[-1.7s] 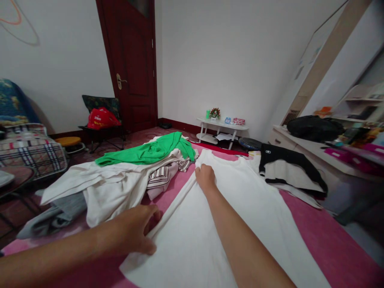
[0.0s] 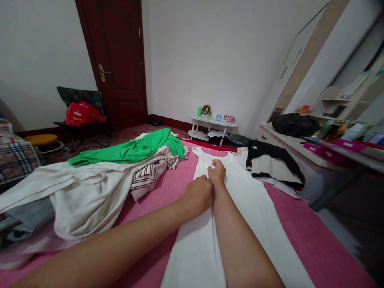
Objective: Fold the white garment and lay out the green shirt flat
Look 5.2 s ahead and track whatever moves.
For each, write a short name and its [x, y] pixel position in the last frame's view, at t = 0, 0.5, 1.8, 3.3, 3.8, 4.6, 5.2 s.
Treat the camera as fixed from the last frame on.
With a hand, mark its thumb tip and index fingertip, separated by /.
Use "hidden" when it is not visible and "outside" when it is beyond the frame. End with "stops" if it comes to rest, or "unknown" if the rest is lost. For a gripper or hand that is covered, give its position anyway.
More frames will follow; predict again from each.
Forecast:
white sleeveless top: [231, 198] [230, 200] [221, 190] [228, 210] [230, 207] stops
left hand: [208, 199]/[211, 201] [207, 189]/[207, 178] [209, 190]/[208, 178] [216, 192]/[215, 192] [219, 179]/[217, 180] [228, 195]/[227, 184] [226, 186]/[226, 191]
right hand: [210, 168]/[211, 160] [210, 167]/[212, 165] [200, 157]/[196, 155] [217, 242]/[219, 247] [220, 278]/[217, 271] [285, 264]/[297, 267] [292, 250]/[287, 250]

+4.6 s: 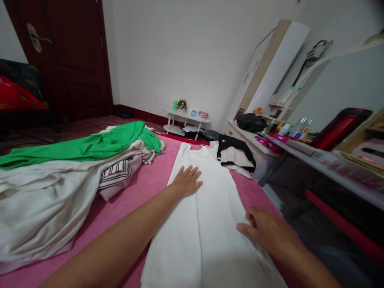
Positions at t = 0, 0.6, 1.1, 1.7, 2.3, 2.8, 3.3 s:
white sleeveless top: [205, 190] [206, 192] [194, 194] [192, 182] [193, 180] [188, 182] [187, 187]
left hand: [202, 182]/[202, 172] [201, 174]/[201, 179] [201, 186]/[202, 176] [195, 209]/[204, 197] [200, 209]/[211, 203] [205, 209]/[211, 204] [208, 208]/[213, 205]
right hand: [241, 224]/[248, 224] [245, 212]/[243, 214] [205, 193]/[205, 198] [204, 160]/[204, 156] [211, 156]/[210, 155] [186, 154]/[186, 154] [204, 173]/[206, 170]

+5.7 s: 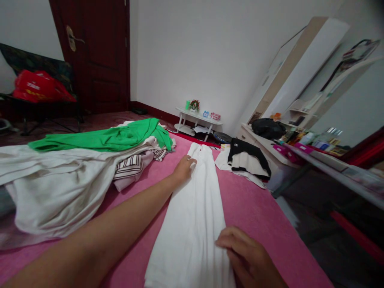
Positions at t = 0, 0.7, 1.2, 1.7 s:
white sleeveless top: [197, 196] [200, 200] [199, 210] [201, 170]
left hand: [190, 169]/[197, 164] [173, 238]/[194, 247] outside unknown
right hand: [227, 254]/[215, 253] [227, 253]/[211, 245] unknown

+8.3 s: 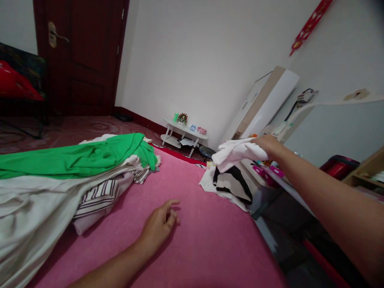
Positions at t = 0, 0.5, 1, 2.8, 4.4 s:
white sleeveless top: [237, 154] [231, 173] [235, 173] hidden [268, 234]
green shirt: [93, 158] [93, 158] [93, 158] [93, 158] [112, 149]
left hand: [176, 213]/[180, 204] [176, 215]/[180, 201] [176, 218]/[180, 204] [178, 220]/[183, 217] [66, 168]/[59, 166]
right hand: [250, 142]/[252, 144] [239, 176]/[238, 178] [225, 170]/[224, 165] unknown

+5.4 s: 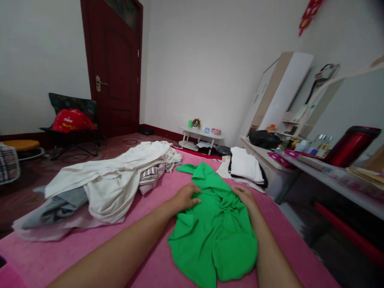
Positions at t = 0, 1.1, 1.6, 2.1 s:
green shirt: [213, 220] [202, 196] [203, 193] [217, 181]
left hand: [202, 203]/[202, 193] [172, 178]/[172, 173] [197, 236]/[196, 218] [185, 184]/[190, 183]

